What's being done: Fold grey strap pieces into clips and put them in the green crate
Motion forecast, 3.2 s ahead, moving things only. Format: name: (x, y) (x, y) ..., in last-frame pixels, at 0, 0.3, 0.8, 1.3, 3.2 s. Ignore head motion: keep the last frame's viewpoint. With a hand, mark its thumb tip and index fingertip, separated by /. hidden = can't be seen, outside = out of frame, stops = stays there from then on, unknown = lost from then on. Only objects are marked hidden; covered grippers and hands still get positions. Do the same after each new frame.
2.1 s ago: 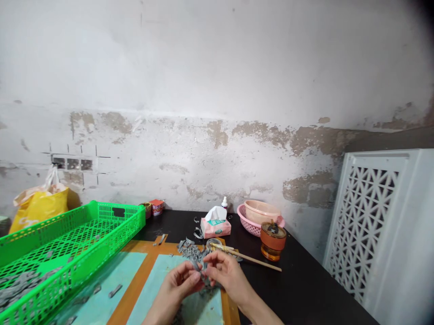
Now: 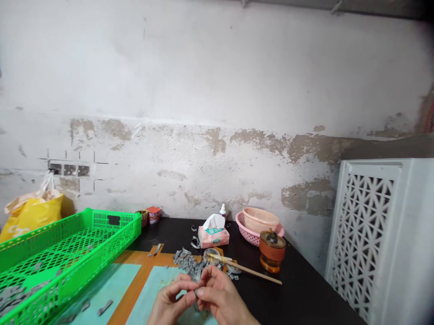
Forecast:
left hand: (198, 292)/(199, 292) (199, 290)/(201, 286) (198, 289)/(201, 289) (200, 292)/(196, 299) (164, 321)/outside
right hand: (199, 296)/(204, 282) (198, 291)/(204, 284) (199, 288)/(206, 284) (194, 297)/(202, 288) (191, 298)/(202, 296)

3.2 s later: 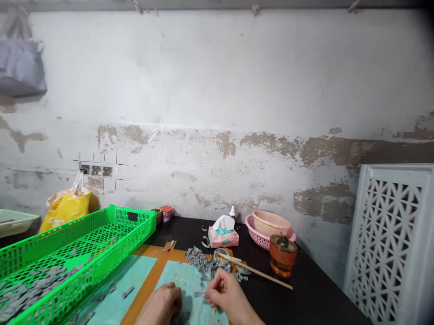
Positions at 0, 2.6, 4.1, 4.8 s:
grey strap piece: (201, 294) (207, 293) (208, 299) (202, 285)
left hand: (179, 310)/(179, 315) (207, 289)/(203, 286) (210, 297)/(207, 292) (207, 289)/(209, 287)
right hand: (203, 292)/(213, 292) (212, 306)/(207, 294) (206, 302)/(206, 297) (210, 287)/(211, 289)

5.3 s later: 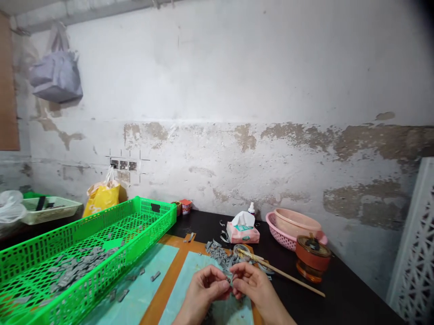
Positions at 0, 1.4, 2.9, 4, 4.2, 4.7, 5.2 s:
grey strap piece: (231, 281) (229, 285) (232, 292) (231, 292) (230, 292) (227, 284) (228, 281)
left hand: (230, 284)/(225, 284) (231, 286)/(230, 286) (237, 295)/(237, 295) (234, 290)/(230, 298) (233, 293)/(230, 301) (229, 283)/(226, 292) (229, 279)/(225, 289)
right hand: (230, 283)/(229, 274) (227, 290)/(232, 284) (233, 300)/(239, 286) (230, 296)/(239, 283) (228, 303)/(238, 288) (228, 287)/(231, 287) (229, 280)/(228, 283)

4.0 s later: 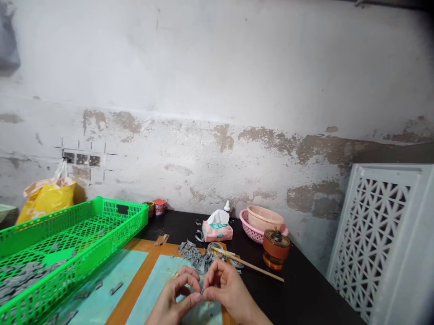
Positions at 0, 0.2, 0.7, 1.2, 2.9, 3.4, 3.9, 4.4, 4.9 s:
grey strap piece: (201, 294) (200, 295) (198, 287) (199, 283) hidden hidden hidden hidden hidden
grey strap piece: hidden hidden hidden hidden (210, 269) (209, 265) (201, 279) (203, 289) (203, 290)
left hand: (205, 292)/(200, 301) (203, 296)/(200, 304) (200, 286)/(197, 296) (200, 282)/(196, 292) outside (185, 283)/(175, 287) (201, 286)/(198, 277) (207, 298)/(203, 288) (209, 311)/(204, 298)
right hand: (200, 300)/(210, 284) (197, 307)/(208, 290) (198, 291)/(202, 290) (200, 283)/(199, 285) (211, 264)/(207, 269) (210, 266)/(203, 258) (201, 285)/(201, 278) (204, 298)/(203, 282) (201, 311)/(202, 282)

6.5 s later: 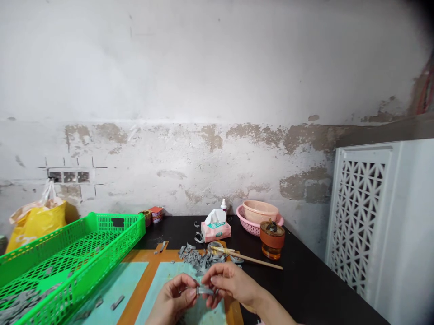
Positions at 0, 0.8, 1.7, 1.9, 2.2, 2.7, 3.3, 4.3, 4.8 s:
grey strap piece: (205, 291) (202, 297) (204, 301) (204, 299) (203, 296) (203, 295) (200, 293) (201, 290) (203, 290)
left hand: (199, 289)/(195, 291) (203, 293)/(199, 294) (205, 299)/(200, 297) (204, 296)/(200, 296) (202, 295)/(197, 296) (204, 293)/(199, 295) (200, 287)/(193, 287) (205, 296)/(203, 291) (206, 293)/(204, 288)
right hand: (208, 284)/(202, 286) (203, 300)/(204, 295) (205, 308)/(208, 302) (205, 306)/(208, 301) (205, 302)/(207, 296) (202, 306)/(203, 293) (205, 294)/(204, 298) (201, 291)/(204, 289) (200, 291)/(208, 283)

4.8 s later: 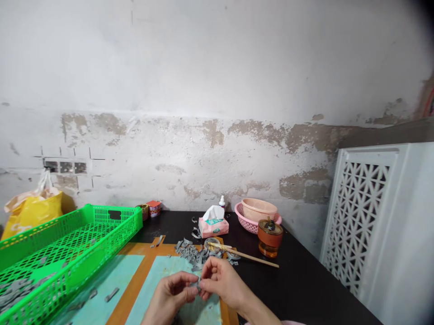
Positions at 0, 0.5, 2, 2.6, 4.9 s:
grey strap piece: (199, 285) (198, 285) (196, 285) (196, 297) hidden
left hand: (201, 288)/(199, 283) (203, 288)/(202, 286) (199, 284)/(199, 284) (201, 295)/(196, 300) (183, 238)/(184, 231)
right hand: (195, 286)/(203, 278) (197, 290)/(204, 276) (197, 284)/(205, 274) (194, 299)/(205, 277) (221, 270)/(215, 257)

